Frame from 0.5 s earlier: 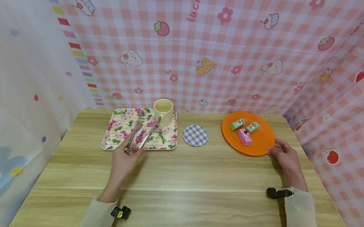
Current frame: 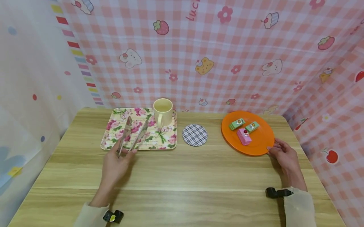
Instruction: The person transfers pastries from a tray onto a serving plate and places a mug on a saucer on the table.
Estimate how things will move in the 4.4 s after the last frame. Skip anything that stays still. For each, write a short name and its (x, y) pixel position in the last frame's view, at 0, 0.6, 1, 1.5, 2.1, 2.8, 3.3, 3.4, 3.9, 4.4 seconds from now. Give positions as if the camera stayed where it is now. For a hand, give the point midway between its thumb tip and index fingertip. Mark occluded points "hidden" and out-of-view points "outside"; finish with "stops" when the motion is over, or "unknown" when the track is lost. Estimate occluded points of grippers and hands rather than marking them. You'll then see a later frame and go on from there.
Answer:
metal tongs: (127, 146) (122, 152) (123, 153) (121, 154) (118, 158) stops
left hand: (131, 141) (126, 145) (126, 148) (126, 149) (122, 144) (128, 135) (136, 130) (139, 129) (148, 126) (156, 120)
right hand: (265, 141) (265, 141) (265, 141) (265, 142) (267, 140) (258, 136) (243, 136) (240, 136) (233, 135) (220, 136)

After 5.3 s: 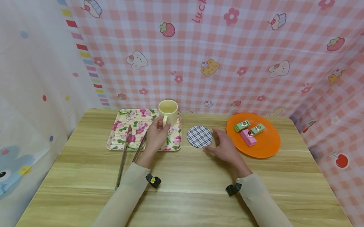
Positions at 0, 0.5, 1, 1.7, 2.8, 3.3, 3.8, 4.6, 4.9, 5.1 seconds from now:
pale yellow mug: (168, 113) (168, 114) (168, 114) (170, 115) (180, 119) (190, 121) (196, 124) (202, 128) stops
left hand: (167, 120) (167, 120) (168, 120) (168, 122) (175, 127) (183, 129) (189, 132) (195, 136) stops

